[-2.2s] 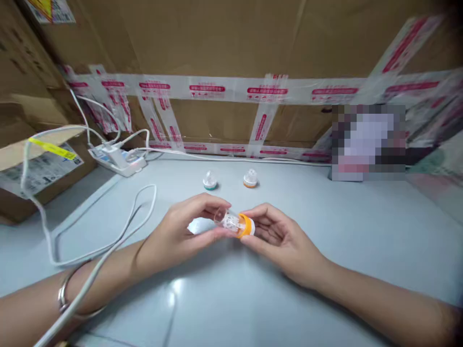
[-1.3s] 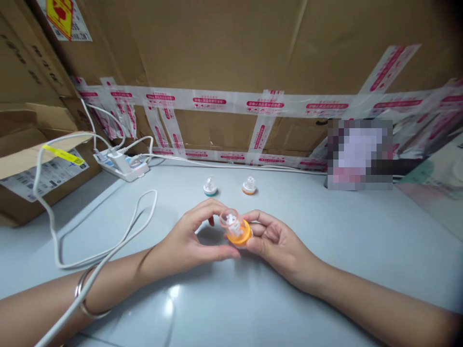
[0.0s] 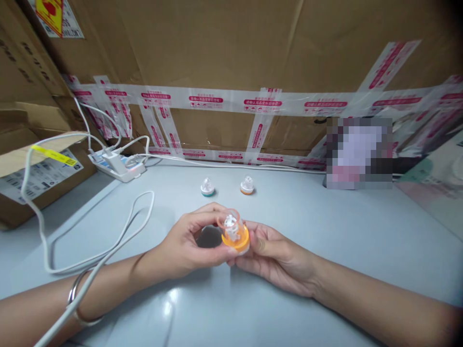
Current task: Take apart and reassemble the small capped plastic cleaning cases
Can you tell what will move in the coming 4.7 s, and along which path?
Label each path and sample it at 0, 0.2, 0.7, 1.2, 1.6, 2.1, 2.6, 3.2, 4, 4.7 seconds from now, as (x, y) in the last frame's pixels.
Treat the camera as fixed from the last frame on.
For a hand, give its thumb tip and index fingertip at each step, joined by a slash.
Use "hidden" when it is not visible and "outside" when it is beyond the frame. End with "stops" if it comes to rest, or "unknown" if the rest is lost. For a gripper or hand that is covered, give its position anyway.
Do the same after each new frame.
clear plastic cup: (231, 224) (228, 222) (229, 221) (229, 223) (227, 221) (230, 216) (230, 215) (227, 228) (218, 226) hidden
orange screw cap: (236, 238) (235, 235) (234, 235) (235, 236) (234, 233) (233, 230) (230, 229) (230, 236) (233, 238) (235, 238)
white lens holder stem: (231, 227) (230, 224) (229, 223) (229, 225) (228, 223) (230, 216) (230, 216) (227, 229) (230, 235) (232, 234)
white scalloped dial disc: (240, 250) (240, 245) (240, 245) (241, 245) (239, 242) (236, 239) (232, 237) hidden hidden hidden
left hand: (236, 252)/(239, 241) (236, 248)/(235, 238) (236, 246)/(239, 236) (237, 249)/(242, 235) (236, 246)/(238, 232) (233, 240)/(237, 226) (229, 233)/(239, 226) (229, 244)/(238, 222) (226, 230)/(218, 225) (220, 232)/(236, 219)
right hand: (247, 237)/(225, 230) (246, 236)/(234, 229) (244, 231)/(231, 230) (238, 232)/(230, 235) (242, 232)/(233, 228) (241, 230)/(230, 225) (240, 226)/(226, 219) (227, 248)/(224, 224) (227, 251)/(222, 227) (232, 250)/(224, 233)

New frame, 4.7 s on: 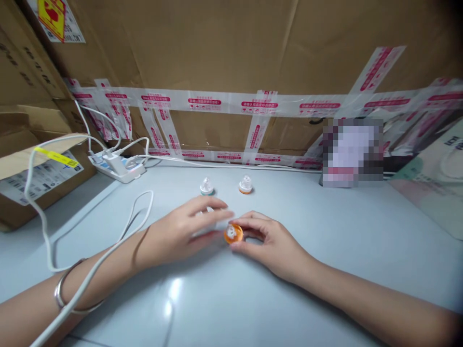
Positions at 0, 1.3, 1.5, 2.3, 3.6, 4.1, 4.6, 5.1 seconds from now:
orange screw cap: (234, 234) (239, 217) stops
white lens holder stem: (231, 231) (213, 226) (224, 233) (230, 243) (226, 233) (232, 234) (231, 246) (228, 252)
left hand: (219, 229)/(235, 216) (216, 230)/(232, 225) (224, 239)/(231, 225) (233, 254)/(236, 239) (226, 235)/(232, 227) (237, 235)/(223, 236) (238, 250)/(226, 239) (220, 256)/(223, 253)
right hand: (231, 246)/(224, 230) (261, 201)/(253, 193) (244, 234)/(244, 229) (229, 245)/(231, 242) (242, 246)/(229, 248) (233, 248)/(220, 229) (233, 261)/(219, 237) (227, 249)/(230, 262)

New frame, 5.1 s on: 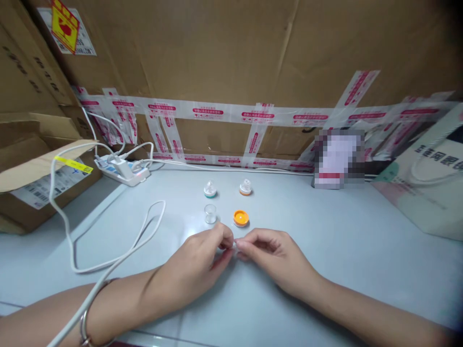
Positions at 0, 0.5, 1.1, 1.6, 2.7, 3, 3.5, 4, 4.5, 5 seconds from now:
orange screw cap: (241, 218) (241, 218) (241, 218) (241, 218) (241, 219) (248, 208) (269, 236) (239, 254) (237, 248) (217, 235)
white lens holder stem: (234, 247) (240, 245) (239, 249) (239, 251) (225, 230) (223, 222) (222, 212) stops
white scalloped dial disc: (241, 226) (241, 226) (241, 226) (241, 226) (241, 226) hidden hidden hidden (240, 261) (238, 257)
left hand: (228, 251)/(231, 248) (226, 249)/(237, 252) (228, 247)/(236, 253) (236, 249)/(237, 255) (252, 316)/(257, 260) (250, 303)/(251, 246) (244, 271)/(250, 231) (245, 278)/(246, 251) (236, 260)/(237, 243) (214, 240)/(223, 234)
right hand: (234, 244)/(237, 255) (236, 236)/(240, 247) (236, 235)/(239, 247) (242, 242)/(245, 244) (243, 228)/(237, 211) (246, 216)/(242, 208) (269, 246)/(262, 235) (241, 270)/(234, 250) (240, 268)/(239, 255) (242, 270)/(233, 247)

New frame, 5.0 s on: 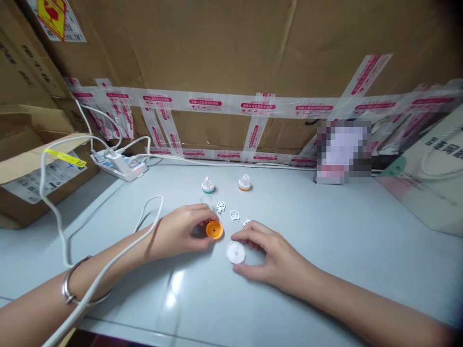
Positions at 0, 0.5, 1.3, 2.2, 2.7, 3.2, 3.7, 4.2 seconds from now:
orange screw cap: (214, 230) (221, 222) stops
tiny white gear: hidden hidden hidden hidden (227, 246) (212, 239) hidden hidden
left hand: (212, 235)/(220, 229) (221, 227)/(229, 214) (226, 246)/(230, 254) (222, 248)/(226, 249) (226, 250)/(223, 249) (213, 231)/(213, 234) (234, 260)/(236, 248) (232, 262)/(235, 248)
right hand: (239, 266)/(231, 243) (242, 267)/(234, 251) (238, 261)/(232, 257) (234, 259)/(232, 258) (234, 260)/(233, 259) (242, 260)/(238, 254) (243, 255)/(237, 252) (244, 249)/(240, 254)

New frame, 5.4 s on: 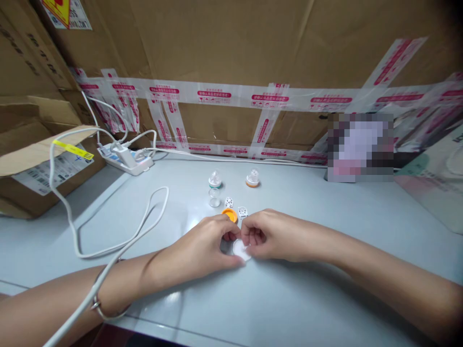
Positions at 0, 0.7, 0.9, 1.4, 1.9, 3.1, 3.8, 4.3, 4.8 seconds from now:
white scalloped dial disc: (241, 250) (240, 248) (238, 243) (235, 231) (239, 231) (239, 231) (237, 229) (228, 265) (231, 261)
left hand: (242, 260)/(244, 244) (240, 258)/(241, 245) (237, 251)/(237, 243) (235, 239)/(237, 229) (240, 240)/(239, 227) (240, 240)/(240, 226) (236, 238)/(240, 227) (220, 275)/(240, 263) (221, 227)/(226, 230)
right hand: (255, 251)/(249, 251) (249, 246)/(242, 253) (244, 244)/(241, 250) (255, 228)/(257, 235) (242, 232)/(242, 228) (256, 229)/(249, 228) (271, 231)/(269, 232) (260, 208)/(267, 216) (259, 206)/(261, 213)

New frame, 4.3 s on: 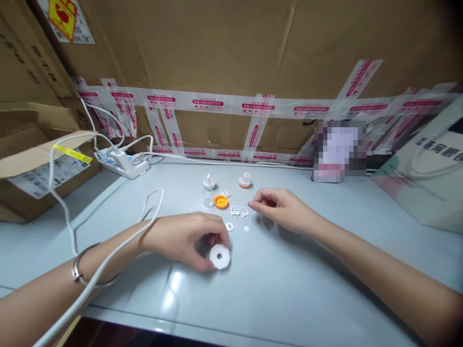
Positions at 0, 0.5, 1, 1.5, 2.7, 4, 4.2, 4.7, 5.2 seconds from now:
white scalloped dial disc: (220, 256) (223, 254) (223, 254) (223, 254) (223, 254) (226, 229) (227, 234) (231, 237) (230, 233)
small white hub gear: (229, 227) (229, 227) (229, 227) (229, 227) hidden (226, 229) (227, 234) (231, 237) (230, 232)
left hand: (212, 264)/(230, 253) (213, 222)/(218, 226) (212, 216)/(212, 218) (217, 200)/(221, 193) (227, 226)/(229, 228) (229, 236)/(232, 226) (232, 245)/(231, 230) (239, 253)/(230, 233) (234, 244)/(231, 230)
right hand: (249, 204)/(256, 212) (249, 203)/(251, 209) (253, 199)/(254, 201) (246, 207)/(237, 203) (248, 203)/(242, 200) (246, 210)/(237, 207) (247, 205)/(241, 203) (235, 245)/(234, 238) (259, 214)/(259, 215)

